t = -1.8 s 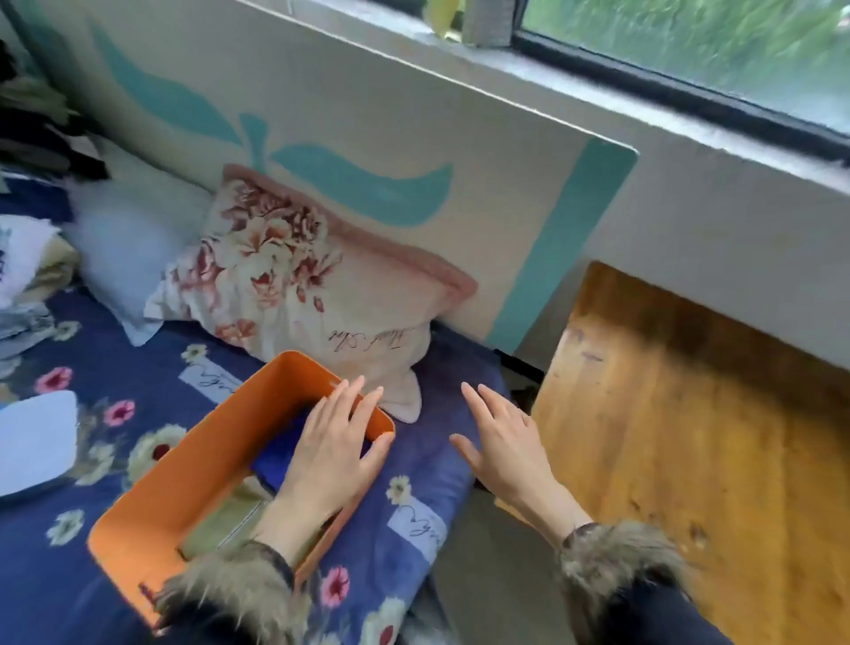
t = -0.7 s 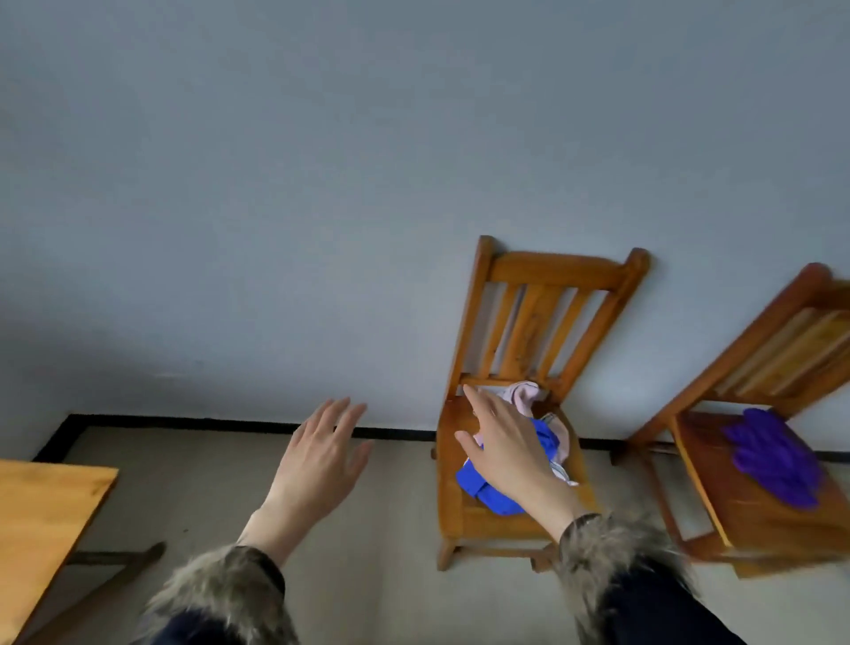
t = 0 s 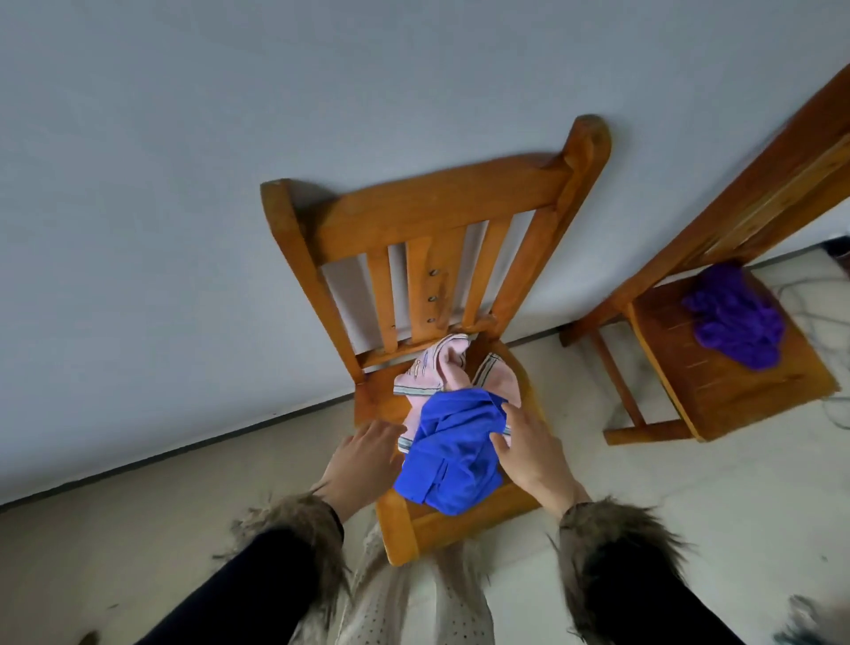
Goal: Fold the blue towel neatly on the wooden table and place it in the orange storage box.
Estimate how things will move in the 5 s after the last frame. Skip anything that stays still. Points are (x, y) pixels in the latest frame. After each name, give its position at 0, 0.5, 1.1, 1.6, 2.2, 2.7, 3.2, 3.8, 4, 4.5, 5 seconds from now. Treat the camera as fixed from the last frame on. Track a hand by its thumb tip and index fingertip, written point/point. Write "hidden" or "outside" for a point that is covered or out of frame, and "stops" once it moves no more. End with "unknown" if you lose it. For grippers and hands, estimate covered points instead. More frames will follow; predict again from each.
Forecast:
blue towel: (452, 450) (462, 445) (476, 434) (491, 452) outside hidden hidden hidden hidden outside outside
left hand: (408, 446)/(408, 417) (442, 411)/(451, 386) (442, 407)/(443, 408) (455, 325)/(462, 337) unknown
right hand: (490, 426)/(503, 398) (479, 409)/(479, 398) (508, 377)/(505, 376) (608, 304)/(589, 299) (253, 619)/(298, 541) unknown

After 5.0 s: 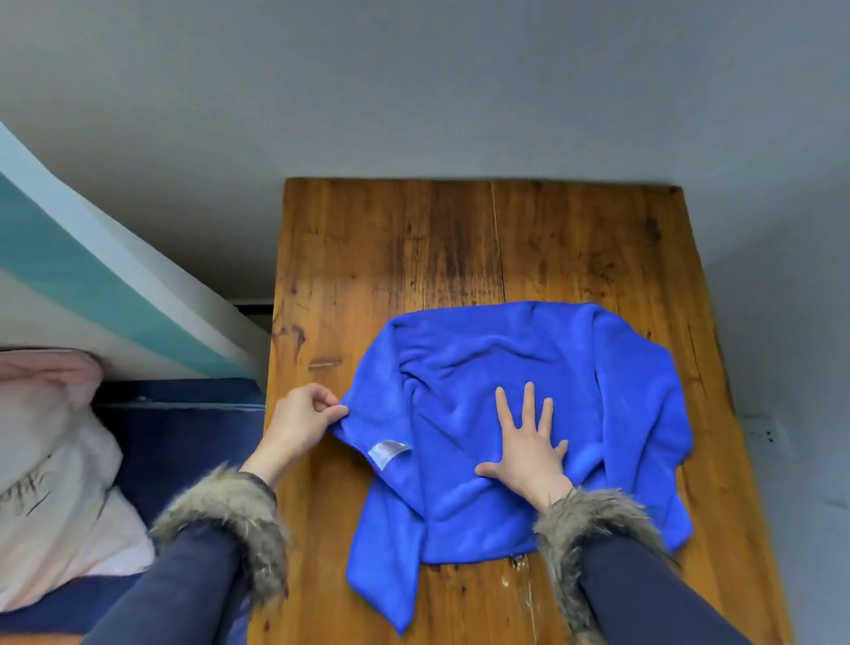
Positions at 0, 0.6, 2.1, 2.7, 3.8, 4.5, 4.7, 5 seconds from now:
blue towel: (491, 432) (458, 432) (447, 415) (519, 430) (532, 422) (521, 427) (502, 425) (495, 428)
left hand: (346, 408)/(339, 408) (387, 446)/(359, 376) (554, 465)/(576, 400) (608, 567)/(642, 492) (646, 486)/(662, 438) (672, 486)/(650, 486) (660, 488)/(654, 495) (656, 493)/(648, 494)
right hand: (475, 466)/(500, 387) (474, 464)/(501, 384) (750, 364)/(766, 361) (697, 470)/(694, 436) (787, 487)/(782, 484) (754, 369)/(735, 382) (743, 336)/(725, 358) (739, 348)/(748, 347)

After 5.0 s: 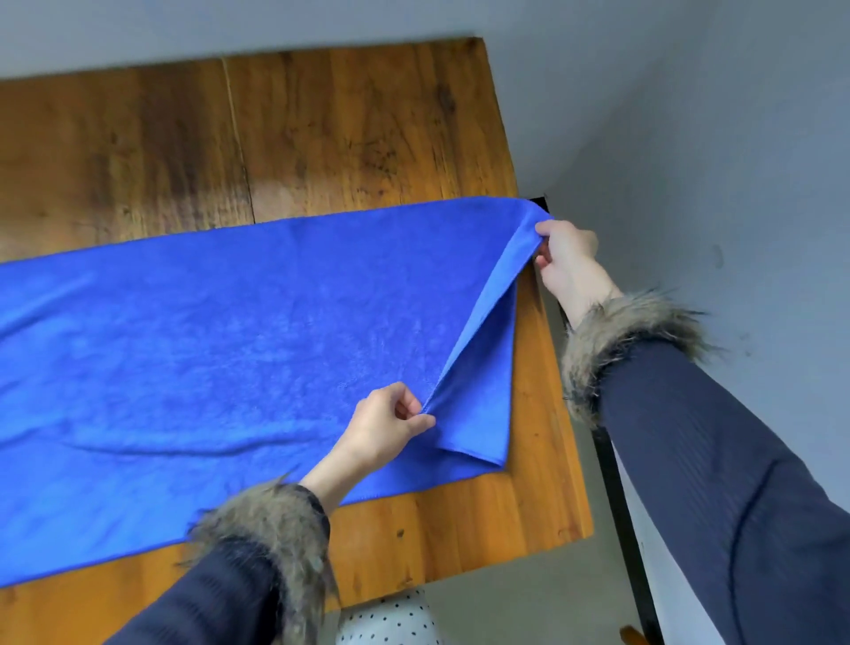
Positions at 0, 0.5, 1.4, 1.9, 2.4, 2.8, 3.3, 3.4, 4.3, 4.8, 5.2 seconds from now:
blue towel: (252, 372) (169, 410) (18, 453) (53, 434) (48, 436) (68, 435) (22, 441) (3, 446) outside outside outside
left hand: (430, 414)/(415, 418) (224, 491)/(208, 502) outside outside outside outside outside outside unknown
right hand: (536, 234)/(541, 231) (353, 191)/(355, 219) outside outside outside outside outside outside unknown

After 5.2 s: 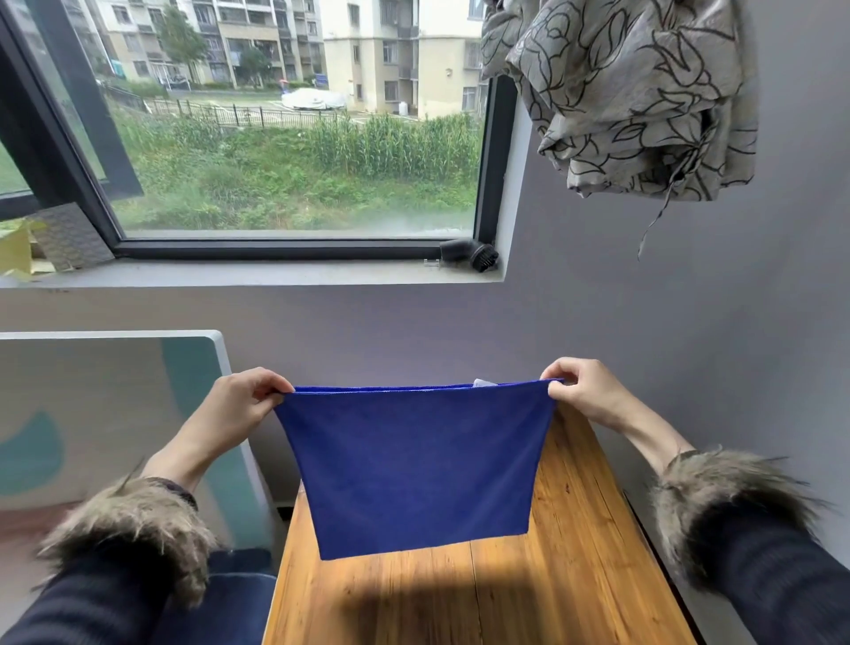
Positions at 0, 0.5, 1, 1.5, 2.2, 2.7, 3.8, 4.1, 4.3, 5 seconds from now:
blue towel: (418, 465) (426, 434) (449, 393) (454, 561) (454, 546) stops
left hand: (273, 399)/(287, 394) (305, 364)/(315, 357) (328, 374)/(338, 370) (339, 610)/(344, 608) (370, 491)/(371, 493) (369, 482)/(372, 481) (465, 565)/(465, 533) (408, 541)/(405, 511) (372, 524)/(363, 504) (371, 532)/(362, 535)
right hand: (551, 388)/(540, 389) (553, 364)/(539, 365) (568, 371)/(555, 369) (578, 597)/(569, 596) (544, 504)/(538, 498) (541, 497)/(536, 492) (481, 544)/(485, 518) (501, 535)/(508, 509) (491, 534)/(502, 507) (423, 551)/(433, 523)

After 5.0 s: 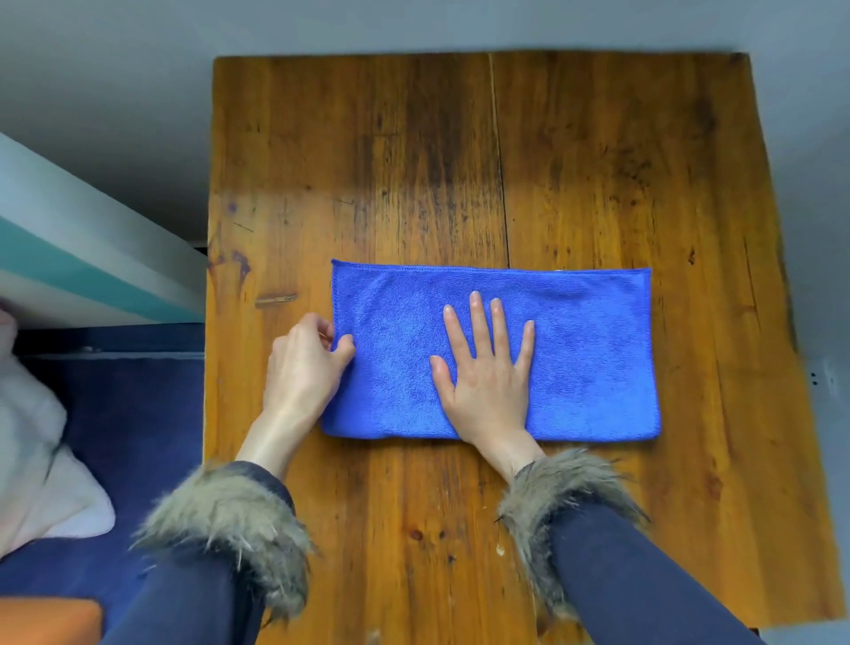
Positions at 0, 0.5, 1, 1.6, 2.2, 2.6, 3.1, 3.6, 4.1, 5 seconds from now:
blue towel: (491, 352) (526, 360) (582, 350) (586, 354) (590, 356) (585, 357) (585, 356) (585, 356) (580, 361) outside
left hand: (347, 333)/(332, 337) (408, 345)/(411, 308) (623, 342)/(612, 305) (553, 342)/(540, 302) (578, 365)/(569, 314) (604, 360)/(599, 306) (583, 367)/(580, 318) (506, 343)/(489, 316) (535, 376)/(508, 332) outside
right hand: (438, 357)/(453, 311) (497, 360)/(482, 314) (656, 393)/(638, 376) (639, 352)/(638, 346) (652, 352)/(661, 363) (645, 297)/(649, 297) (604, 376)/(609, 333) (655, 358)/(665, 337) (621, 341)/(623, 346) outside

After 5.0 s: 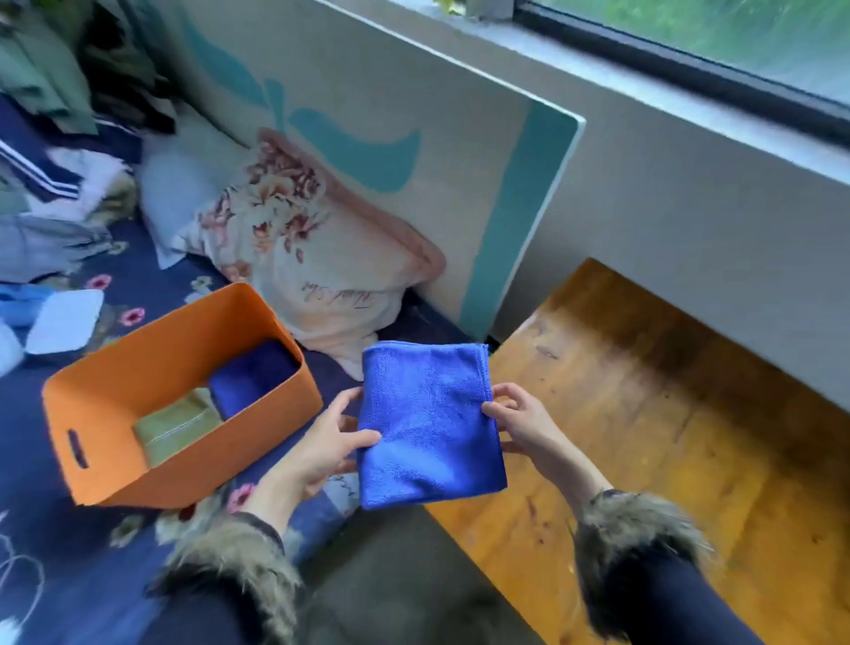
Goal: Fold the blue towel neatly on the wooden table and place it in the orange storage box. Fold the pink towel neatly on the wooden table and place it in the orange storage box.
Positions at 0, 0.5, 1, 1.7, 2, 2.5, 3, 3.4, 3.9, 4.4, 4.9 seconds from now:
blue towel: (430, 423) (172, 415) (170, 404) (173, 427) (175, 427) (175, 427) (175, 427) (175, 427) hidden hidden hidden
left hand: (382, 438)/(374, 390) (117, 444)/(106, 408) (130, 425)/(115, 409) (148, 460)/(142, 413) (179, 467)/(160, 403) (184, 452)/(162, 403) (108, 365)/(92, 340) (159, 331)/(183, 303) outside/(436, 635) unknown
right hand: (484, 406)/(483, 401) (218, 380)/(218, 372) (200, 380)/(202, 376) (204, 411)/(214, 400) (223, 442)/(191, 399) (202, 427)/(180, 392) (171, 331)/(177, 299) (241, 344)/(278, 316) outside unknown

